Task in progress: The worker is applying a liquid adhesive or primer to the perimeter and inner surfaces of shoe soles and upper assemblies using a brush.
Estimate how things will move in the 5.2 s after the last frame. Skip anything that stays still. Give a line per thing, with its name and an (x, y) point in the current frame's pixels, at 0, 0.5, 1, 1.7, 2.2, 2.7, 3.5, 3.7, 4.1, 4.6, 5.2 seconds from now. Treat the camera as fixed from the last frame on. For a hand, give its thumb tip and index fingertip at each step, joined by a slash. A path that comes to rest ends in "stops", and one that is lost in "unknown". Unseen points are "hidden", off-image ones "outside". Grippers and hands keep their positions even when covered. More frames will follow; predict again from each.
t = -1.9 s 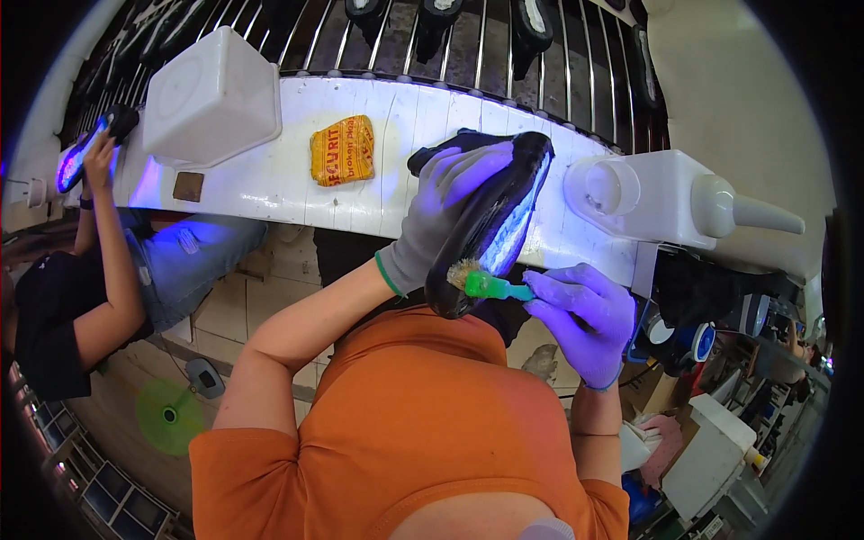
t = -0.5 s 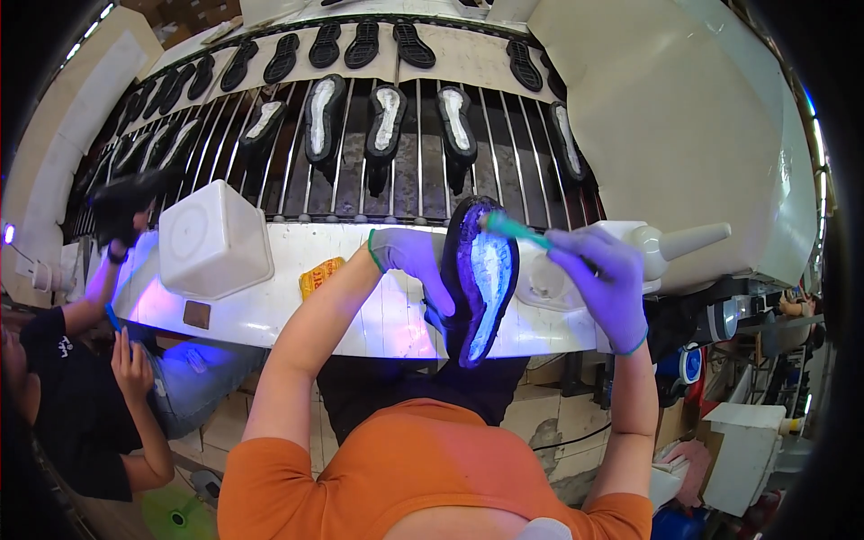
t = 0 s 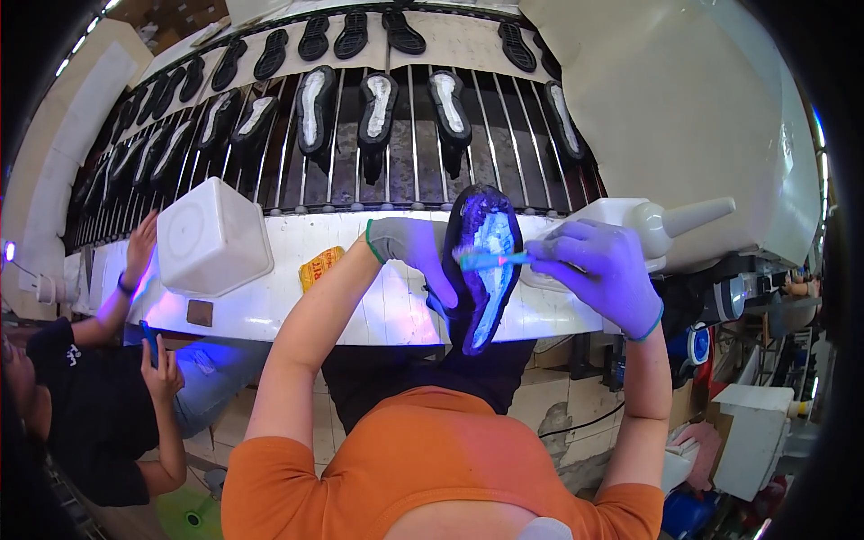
green toothbrush: (502, 258) (502, 289) (553, 267) (557, 250) (516, 326) (516, 269) (516, 208) (517, 236) (513, 235) (515, 253) (512, 279)
black boot upper with white insole: (479, 270) (455, 266) (448, 263) (450, 285) (458, 280) (472, 291) (484, 300) (482, 300) (478, 300) (476, 303) (468, 292)
left hand: (447, 306)/(492, 266) (429, 304)/(460, 272) (428, 239)/(443, 236) (426, 237)/(453, 247) (432, 231)/(453, 240) (460, 254)/(471, 255) (486, 280)/(484, 271) (478, 270)/(483, 273) (470, 259)/(479, 270) (465, 257)/(478, 266) (453, 248)/(465, 264)
right hand: (543, 268)/(541, 249) (550, 287)/(547, 272) (566, 293)/(567, 288) (564, 281)/(551, 269) (544, 338)/(537, 317) (541, 289)/(539, 267) (547, 230)/(541, 215) (550, 251)/(542, 237) (544, 251)/(538, 237) (546, 259)/(539, 246) (543, 305)/(536, 288)

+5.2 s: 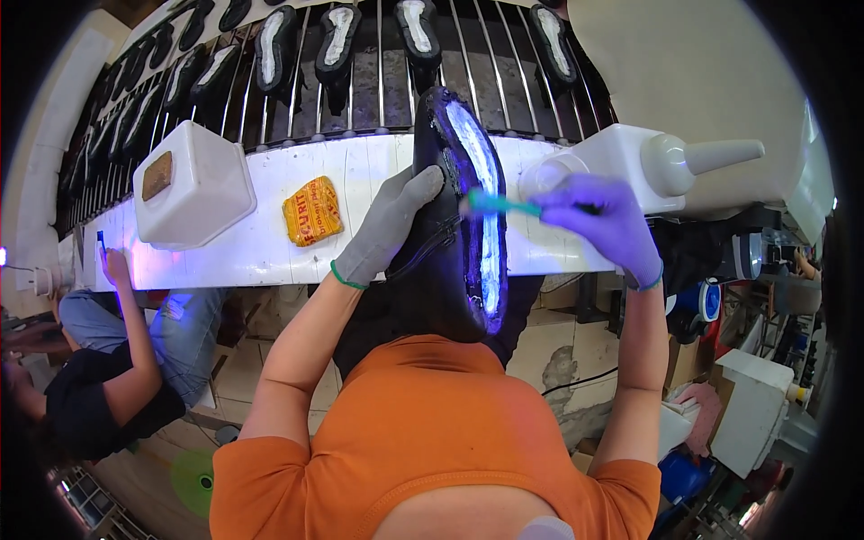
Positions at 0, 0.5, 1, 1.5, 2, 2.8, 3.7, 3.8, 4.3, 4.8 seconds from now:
green toothbrush: (508, 205) (502, 251) (509, 278) (502, 277) (499, 256) (507, 246) (510, 257) (509, 255) (538, 228) (520, 203)
black boot upper with white insole: (455, 220) (447, 219) (444, 232) (452, 275) (438, 293) (448, 267) (448, 269) (442, 270) (427, 214) (421, 201)
left hand: (434, 168)/(451, 189) (426, 161)/(443, 183) (433, 165)/(459, 185) (466, 200)/(489, 215) (504, 301)/(501, 307) (469, 193)/(497, 210) (465, 205)/(491, 222) (471, 230)/(495, 250) (418, 158)/(454, 174) (414, 152)/(458, 188)
right hand: (545, 237)/(536, 217) (545, 260)/(534, 238) (550, 278)/(535, 254) (539, 272)/(523, 249) (531, 250)/(511, 225) (545, 254)/(531, 221) (548, 256)/(534, 229) (546, 253)/(532, 224) (558, 240)/(549, 224) (548, 220)/(538, 198)

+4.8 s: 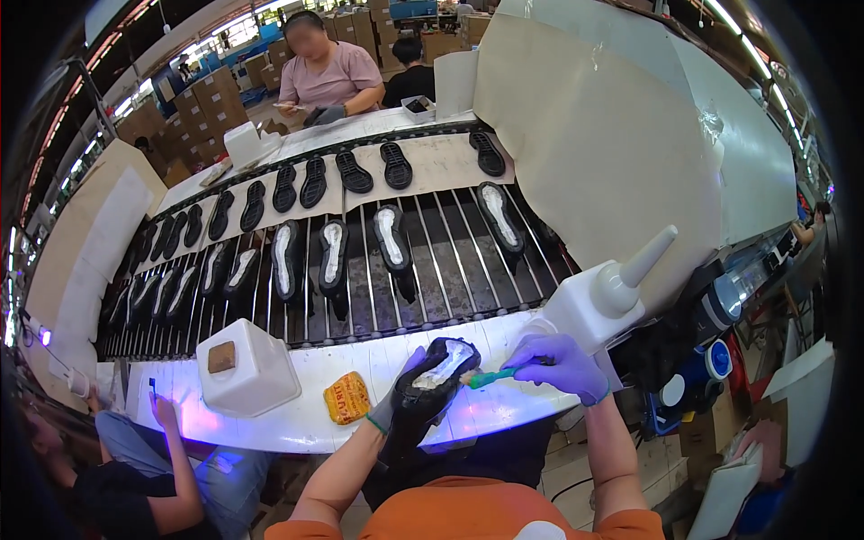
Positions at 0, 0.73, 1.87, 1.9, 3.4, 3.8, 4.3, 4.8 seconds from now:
green toothbrush: (495, 375) (487, 381) (467, 389) (466, 387) (535, 360) (510, 387) (517, 379) (517, 379)
black boot upper with white insole: (429, 387) (430, 386) (441, 401) (442, 401) (431, 250) stops
left hand: (419, 351)/(457, 371) (432, 356)/(445, 349) (426, 355)/(445, 365) (427, 355)/(446, 366) (454, 286)/(416, 260) (446, 333)/(432, 310) (450, 334)/(442, 313) (449, 333)/(442, 316)
right hand: (518, 381)/(508, 368) (516, 380)/(503, 364) (498, 387)/(492, 373) (498, 384)/(492, 372) (533, 386)/(532, 375) (499, 402)/(495, 400) (476, 423)/(476, 431) (521, 244)/(544, 232)

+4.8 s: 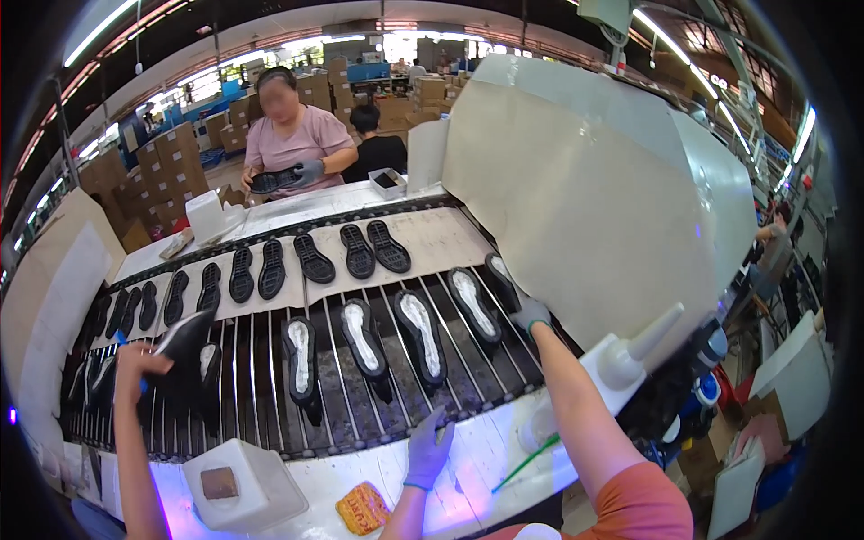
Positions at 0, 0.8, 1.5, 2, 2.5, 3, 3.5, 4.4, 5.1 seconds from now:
green toothbrush: (527, 462) (527, 462) (527, 462) (564, 432) (556, 431) (562, 432) (509, 525) (502, 433) (509, 480)
black boot upper with white insole: (505, 286) (501, 279) (403, 510) (432, 516) (437, 515) (456, 514) (484, 514) stops
left hand: (451, 427)/(440, 409) (455, 423)/(443, 404) (431, 509)/(405, 494) (458, 523)/(431, 503) (460, 527)/(451, 504) (445, 521)/(466, 502) (506, 507)/(469, 508) (509, 506)/(470, 508) (515, 513)/(468, 510)
right hand: (506, 321)/(526, 305) (512, 302)/(528, 285) (533, 465)/(528, 456) (575, 446)/(577, 433) (575, 435)/(576, 432) (575, 438)/(563, 441) (536, 524)/(521, 510) (526, 443)/(522, 432) (534, 482)/(525, 472)

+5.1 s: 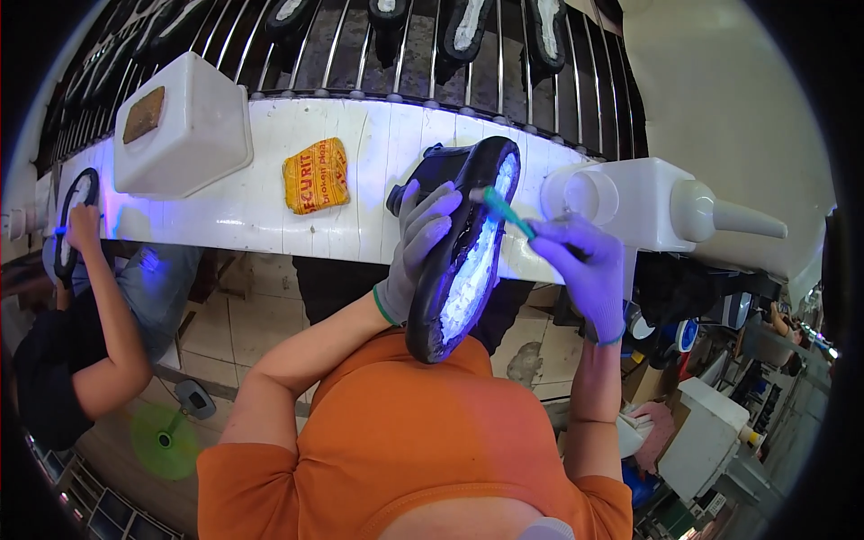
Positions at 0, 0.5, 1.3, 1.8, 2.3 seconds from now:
green toothbrush: (510, 217) (505, 243) (514, 250) (555, 114) (599, 209)
black boot upper with white insole: (459, 247) (461, 246) (484, 218) (508, 155) (446, 106)
left hand: (490, 270)/(442, 221) (480, 251)/(455, 211) (483, 274)/(532, 163) (464, 185)/(521, 154) (427, 111)/(442, 85)
right hand: (536, 245)/(533, 223) (523, 297)/(518, 270) (563, 266)/(562, 231) (604, 140)/(601, 118) (604, 234)/(610, 225)

